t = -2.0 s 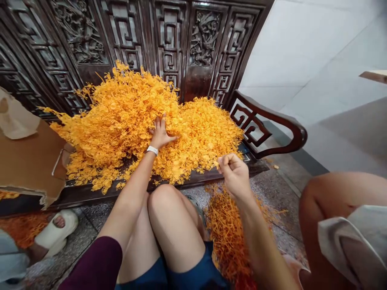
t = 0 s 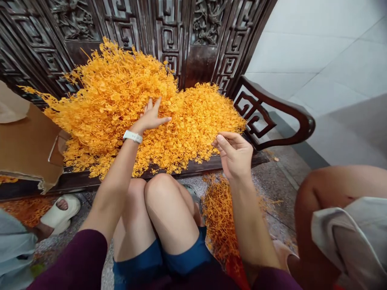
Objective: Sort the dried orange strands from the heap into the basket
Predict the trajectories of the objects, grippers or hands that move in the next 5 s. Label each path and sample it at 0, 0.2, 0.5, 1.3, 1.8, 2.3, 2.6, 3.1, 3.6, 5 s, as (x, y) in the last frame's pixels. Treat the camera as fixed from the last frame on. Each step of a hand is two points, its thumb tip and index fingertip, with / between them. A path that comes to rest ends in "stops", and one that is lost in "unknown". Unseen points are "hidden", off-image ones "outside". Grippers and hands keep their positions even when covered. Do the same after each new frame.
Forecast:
small dried orange sprig: (209, 143) (200, 146) (208, 160) hidden hidden hidden hidden hidden hidden hidden
branched dried orange sprig: hidden hidden hidden hidden hidden hidden hidden (164, 103) (179, 100) (202, 134)
left hand: (172, 120)/(163, 101) (195, 138)/(198, 140) (214, 159)/(208, 162) (213, 122)/(209, 103) (163, 134)/(164, 129) (170, 111)/(172, 92) (155, 97)/(154, 74) (146, 89)/(143, 68) (159, 104)/(154, 81) (176, 108)/(168, 98)
right hand: (217, 136)/(220, 134) (203, 145)/(206, 141) (208, 154)/(210, 155) (223, 219)/(222, 214) (184, 172)/(182, 174) (178, 114)/(179, 113) (172, 97)/(175, 100) (174, 100)/(174, 104) (194, 98)/(199, 105) (214, 143)/(226, 155)

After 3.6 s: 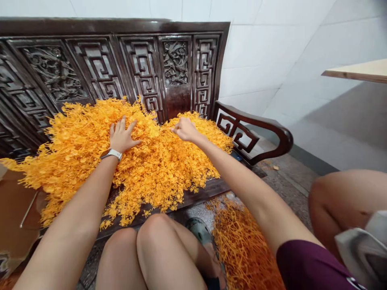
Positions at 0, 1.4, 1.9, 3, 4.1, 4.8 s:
branched dried orange sprig: (160, 133) (183, 165) (229, 186) (177, 148) (178, 153) (173, 152)
left hand: (142, 139)/(135, 120) (158, 140)/(151, 132) (174, 138)/(164, 135) (169, 134)/(167, 136) (172, 148)/(170, 153) (162, 135)/(163, 141)
right hand: (173, 130)/(179, 135) (197, 173)/(212, 184) (251, 159)/(239, 180) (185, 137)/(185, 142) (188, 154)/(191, 150) (185, 139)/(180, 147)

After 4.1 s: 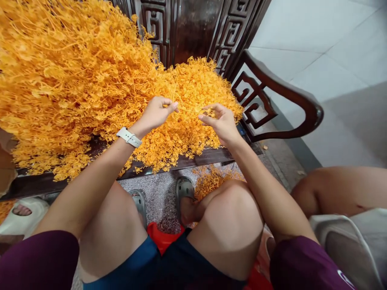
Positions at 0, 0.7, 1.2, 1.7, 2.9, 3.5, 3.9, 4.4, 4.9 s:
branched dried orange sprig: (186, 113) (181, 110) (176, 107) (160, 101) (168, 107) (149, 94) (134, 83) (152, 91) (147, 95)
left hand: (180, 103)/(175, 111) (170, 80)/(169, 90) (169, 79)/(169, 92) (154, 85)/(155, 91) (171, 79)/(169, 87) (148, 64)/(149, 71) (130, 60)/(130, 64) (143, 61)/(142, 73) (138, 62)/(138, 75)
right hand: (199, 116)/(203, 111) (203, 91)/(191, 104) (194, 93)/(193, 117) unknown

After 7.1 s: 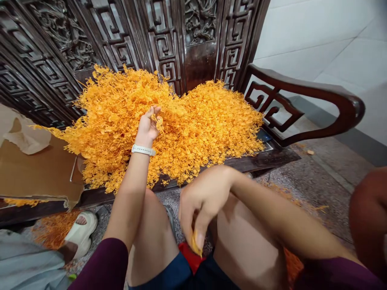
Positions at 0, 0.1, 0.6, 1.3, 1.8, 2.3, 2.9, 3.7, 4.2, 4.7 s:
branched dried orange sprig: (159, 120) (163, 119) (181, 120) (185, 124) (170, 119) (181, 121) (189, 120) (164, 118) (178, 123) (191, 129)
left hand: (157, 105)/(158, 108) (157, 105)/(160, 106) (176, 109)/(174, 107) (184, 113)/(181, 116) (168, 110)/(168, 112) (175, 110)/(171, 106) (191, 116)/(183, 109) (167, 111)/(165, 106) (169, 107)/(162, 129) (191, 128)/(185, 140)
right hand: (212, 253)/(207, 242) (197, 150)/(186, 171) (191, 118)/(195, 122) (185, 126)/(190, 129) (180, 160)/(174, 160) (194, 118)/(193, 123) (190, 116)/(196, 118) (197, 276)/(197, 269) (198, 114)/(195, 118) (197, 111)/(199, 117)

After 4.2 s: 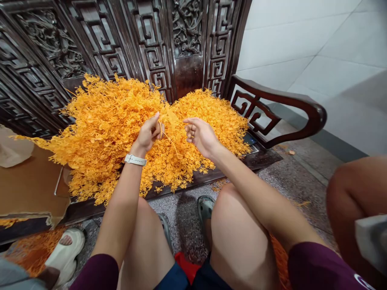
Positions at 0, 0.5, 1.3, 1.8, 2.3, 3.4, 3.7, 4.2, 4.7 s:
branched dried orange sprig: (169, 129) (182, 135) (172, 123) (161, 118) (179, 124) (183, 127) (177, 128) (162, 128) (179, 129)
left hand: (160, 114)/(154, 135) (182, 134)/(176, 146) (174, 122)/(170, 123) (162, 116)/(160, 117) (179, 119)/(176, 119) (185, 121)/(180, 123) (183, 123)/(176, 125) (163, 117)/(159, 121) (178, 124)/(175, 120)
right hand: (187, 120)/(185, 124) (187, 118)/(189, 123) (174, 135)/(181, 139) (176, 133)/(168, 143) (184, 125)/(190, 129) (184, 124)/(190, 129) (181, 129)/(183, 132) (165, 220)/(168, 219) (184, 122)/(188, 123)

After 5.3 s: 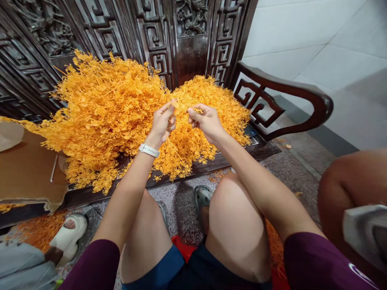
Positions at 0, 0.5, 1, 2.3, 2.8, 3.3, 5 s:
branched dried orange sprig: (180, 111) (164, 108) (162, 108) hidden (164, 107) (152, 102) (146, 103)
left hand: (176, 98)/(177, 101) (145, 89)/(155, 97) (156, 93)/(162, 99) unknown
right hand: (186, 107)/(190, 113) (165, 137)/(163, 141) (199, 89)/(190, 97) (190, 212)/(183, 205) (180, 115)/(181, 116) (189, 99)/(183, 109) (176, 104)/(171, 113)

